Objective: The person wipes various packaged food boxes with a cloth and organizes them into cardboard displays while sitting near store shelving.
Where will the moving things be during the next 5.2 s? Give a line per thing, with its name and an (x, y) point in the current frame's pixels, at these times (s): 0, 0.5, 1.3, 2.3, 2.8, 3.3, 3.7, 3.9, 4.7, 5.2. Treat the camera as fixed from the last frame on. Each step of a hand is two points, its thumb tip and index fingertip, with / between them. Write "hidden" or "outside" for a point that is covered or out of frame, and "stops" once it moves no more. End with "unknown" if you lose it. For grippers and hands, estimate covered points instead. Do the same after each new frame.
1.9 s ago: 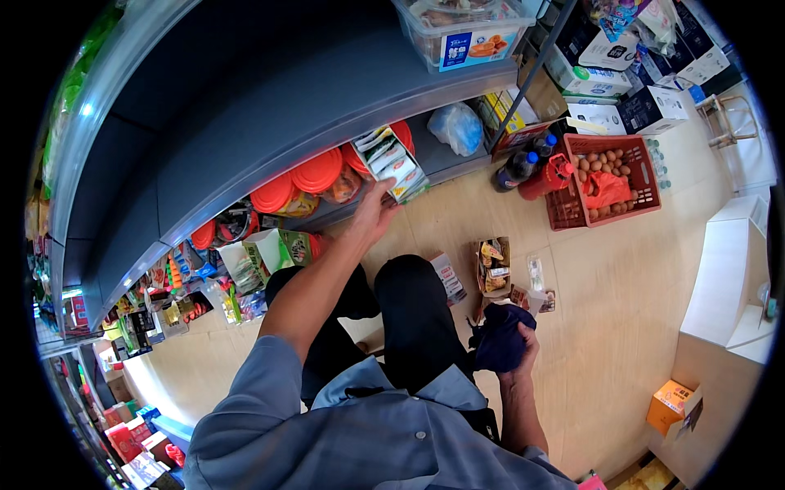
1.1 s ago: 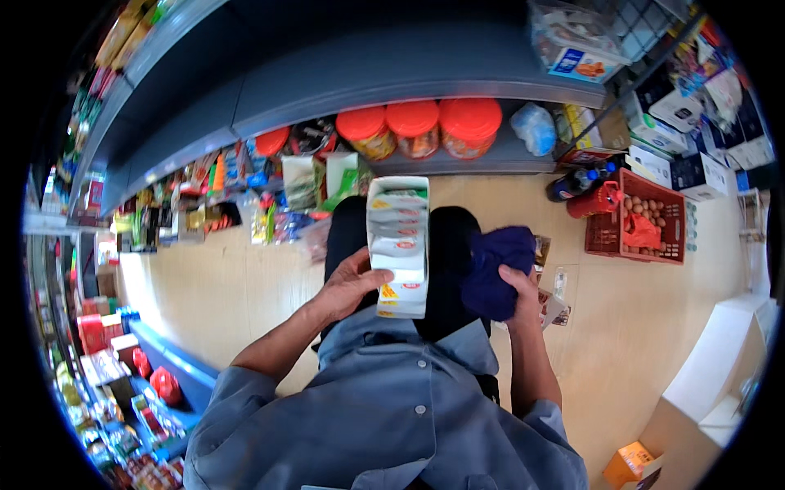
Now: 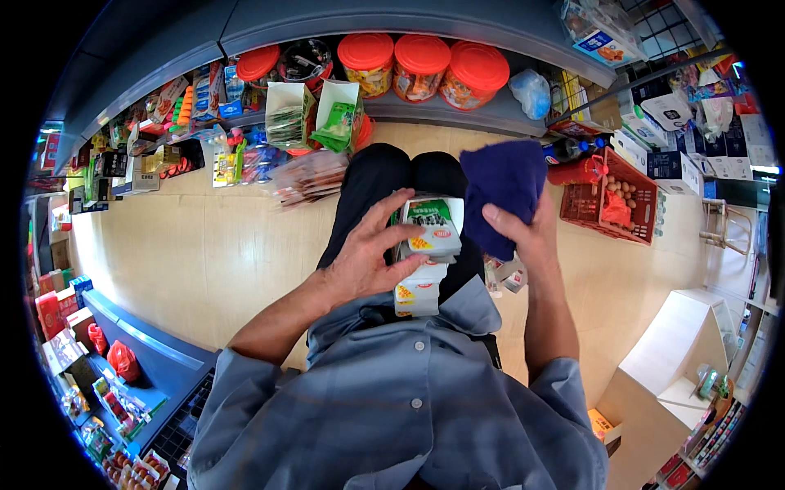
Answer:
green and white snack display box: (427, 254) (424, 246) (398, 246) (423, 231) (429, 261) stops
dark purple cloth: (502, 192) (434, 188) (445, 256) (415, 264) (510, 228) (487, 215) (476, 211) (476, 213) (488, 220) (464, 178)
green and white snack packet: hidden hidden hidden hidden hidden (423, 224) (423, 224) (423, 224) (421, 229) (425, 197)
left hand: (419, 262)/(423, 231) (417, 297)/(422, 265) (362, 223)/(383, 196) (432, 199)/(421, 198) (415, 213)/(434, 202) (407, 262)/(413, 226) (411, 254)/(411, 221) (412, 272)/(413, 221) (402, 237)/(400, 231) (408, 127)/(406, 129)
right hand: (483, 211)/(492, 165) (423, 191)/(422, 165) (431, 269)/(434, 235) (375, 324)/(361, 301) (501, 230)/(509, 210) (476, 220)/(484, 195) (464, 224)/(473, 188) (465, 225)/(474, 191) (483, 222)/(488, 199) (427, 230)/(435, 140)

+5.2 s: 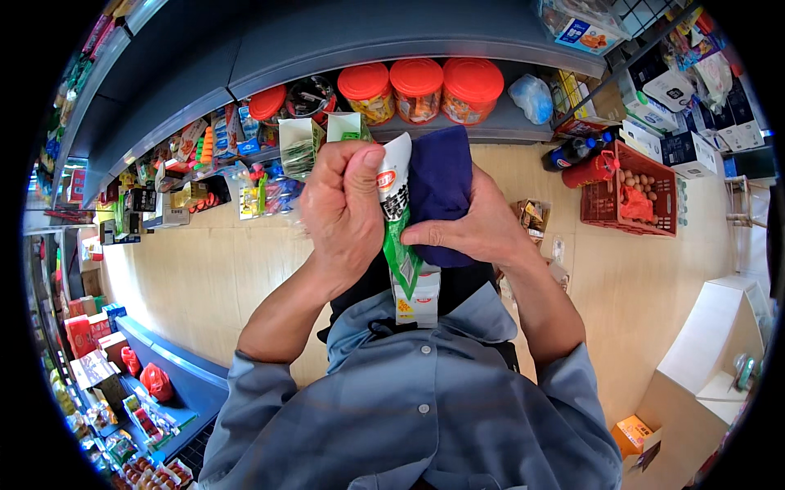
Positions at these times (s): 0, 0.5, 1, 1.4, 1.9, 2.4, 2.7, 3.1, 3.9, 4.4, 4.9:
green and white snack display box: (417, 294) (417, 294) (417, 294) (417, 294) (417, 294) (417, 294) (417, 294) (417, 294) (414, 266) (429, 238) (409, 210)
dark purple cloth: (440, 190) (477, 161) (485, 228) (520, 174) (539, 223) (528, 224) (519, 230) (511, 235) (486, 236) (477, 206) (468, 238)
green and white snack packet: (397, 211) (400, 167) (367, 156) (371, 190) (405, 245) (414, 240) (416, 241) (416, 241) (416, 241) hidden hidden
left hand: (371, 151)/(375, 153) (376, 150)/(394, 150) (357, 139)/(363, 128) (366, 201)/(364, 172) (398, 249)/(400, 241) (387, 252)/(408, 227) (393, 272)/(399, 253) (398, 251)/(403, 245) (412, 286)/(380, 232) (431, 256)/(407, 204) (399, 198)/(416, 201)
right hand: (406, 241)/(413, 159) (486, 131)/(459, 114) (463, 236)/(470, 189) (535, 142)/(537, 121) (563, 193)/(558, 180) (548, 195)/(542, 182) (535, 204)/(530, 192) (524, 207)/(518, 198) (498, 212)/(492, 200) (464, 190)/(469, 175) (451, 232)/(460, 214)

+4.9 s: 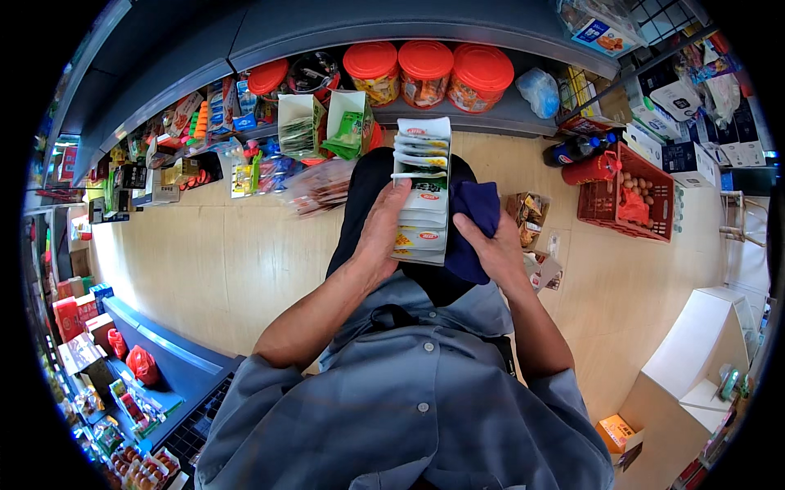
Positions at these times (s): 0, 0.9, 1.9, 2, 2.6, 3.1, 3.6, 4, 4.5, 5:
green and white snack display box: (421, 192) (449, 199) (432, 189) (432, 189) (445, 171) (420, 184) (416, 191) (402, 151) (401, 159) (395, 226)
dark purple cloth: (472, 227) (464, 224) (487, 213) (481, 211) (481, 208) (478, 187) (484, 147) (483, 215) (491, 203) (484, 187)
left hand: (404, 180)/(420, 185) (429, 208)/(414, 180) (422, 186)/(416, 180) (423, 187)/(417, 180) (439, 203)/(426, 174) (407, 189)/(431, 188) (382, 197)/(410, 185) (366, 149)/(405, 146) (361, 182)/(394, 168) (345, 211)/(395, 210)
right hand: (456, 219)/(465, 201) (462, 217)/(466, 197) (463, 221)/(473, 194) (460, 222)/(469, 195) (467, 219)/(476, 195) (461, 197)/(466, 170) (461, 152)/(472, 137) (458, 217)/(468, 197) (507, 175)/(499, 165) (469, 174)/(463, 164)

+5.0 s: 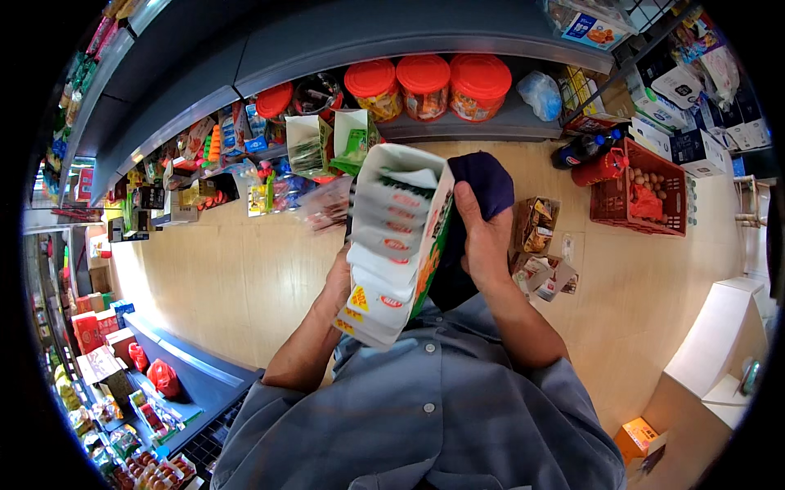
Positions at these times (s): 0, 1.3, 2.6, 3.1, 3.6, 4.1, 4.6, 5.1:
green and white snack display box: (395, 239) (482, 264) (422, 223) (423, 225) (434, 232) (439, 220) (434, 217) (431, 214)
dark purple cloth: (478, 196) (419, 274) (494, 229) (476, 232) (472, 235) (466, 230) (451, 259) (439, 261)
left hand: (350, 227)/(398, 223) (426, 247)/(454, 258) (370, 205)/(429, 206) (370, 211)/(427, 209) (391, 214)/(436, 219) (404, 206)/(446, 218) (388, 207)/(440, 206) (385, 204)/(435, 203)
right hand: (462, 184)/(458, 175) (369, 351)/(351, 330) (484, 237)/(492, 214) (469, 253)/(478, 218) (464, 250)/(471, 223) (452, 239)/(466, 211) (443, 260)/(450, 239) (449, 267)/(436, 242)

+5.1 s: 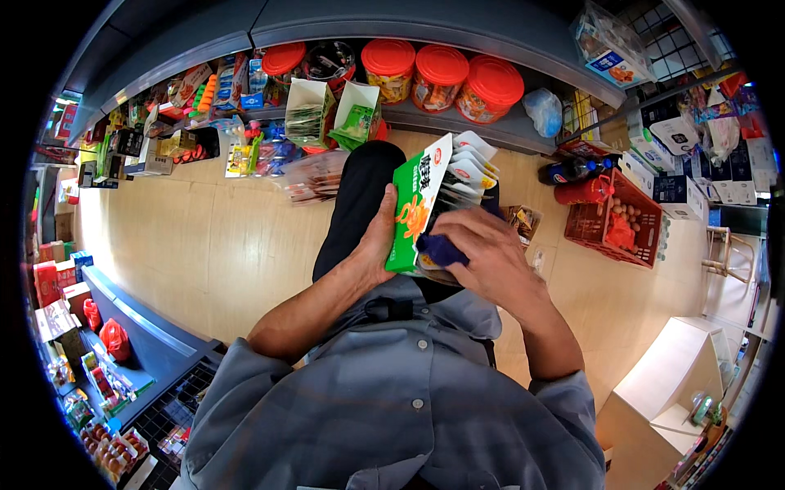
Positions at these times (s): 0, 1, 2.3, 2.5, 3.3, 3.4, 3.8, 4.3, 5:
green and white snack display box: (434, 202) (435, 207) (427, 213) (428, 216) (427, 243) (431, 242) (432, 236) (432, 227) (437, 228)
dark purple cloth: (444, 249) (494, 225) (485, 226) (480, 233) (467, 231) (468, 230) (466, 226) (465, 223) (480, 224)
left hand: (391, 184)/(439, 192) (391, 188)/(436, 198) (377, 188)/(423, 198) (381, 197)/(433, 206) (397, 214)/(438, 236) (402, 214)/(435, 236) (395, 301)/(415, 276) (406, 246)/(409, 232) (437, 253)/(422, 163)
right hand: (452, 256)/(446, 230) (478, 225)/(496, 202) (466, 231)/(483, 203) (457, 241)/(475, 215) (445, 241)/(467, 193) (442, 245)/(463, 201) (444, 241)/(462, 200) (440, 235)/(460, 197) (457, 232)/(474, 198)

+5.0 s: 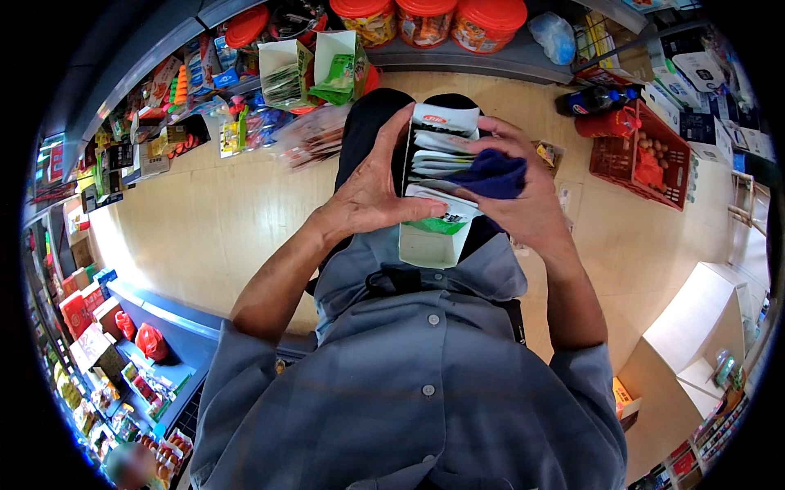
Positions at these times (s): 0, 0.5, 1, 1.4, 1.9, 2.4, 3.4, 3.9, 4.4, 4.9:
green and white snack display box: (439, 184) (459, 178) (462, 185) (443, 208) (449, 223) (442, 210) (449, 204) (476, 140) outside outside
dark purple cloth: (491, 174) (558, 210) (444, 256) (562, 208) (506, 233) (494, 232) (506, 230) (540, 185) (549, 215) (543, 221)
left hand: (443, 213)/(411, 107) (468, 188)/(420, 101) (463, 224)/(437, 130) (436, 239)/(409, 140) (440, 311)/(429, 208) (433, 294)/(438, 269) (428, 225)/(405, 164) (463, 108)/(459, 87) outside outside
right hand: (463, 186)/(480, 143) (520, 253)/(543, 201) (439, 289)/(429, 250) (601, 218)/(587, 173) (483, 253)/(507, 202) (476, 190)/(474, 193) (477, 179)/(468, 175) (558, 142)/(532, 122) (609, 205)/(583, 188) (593, 216)/(571, 200)

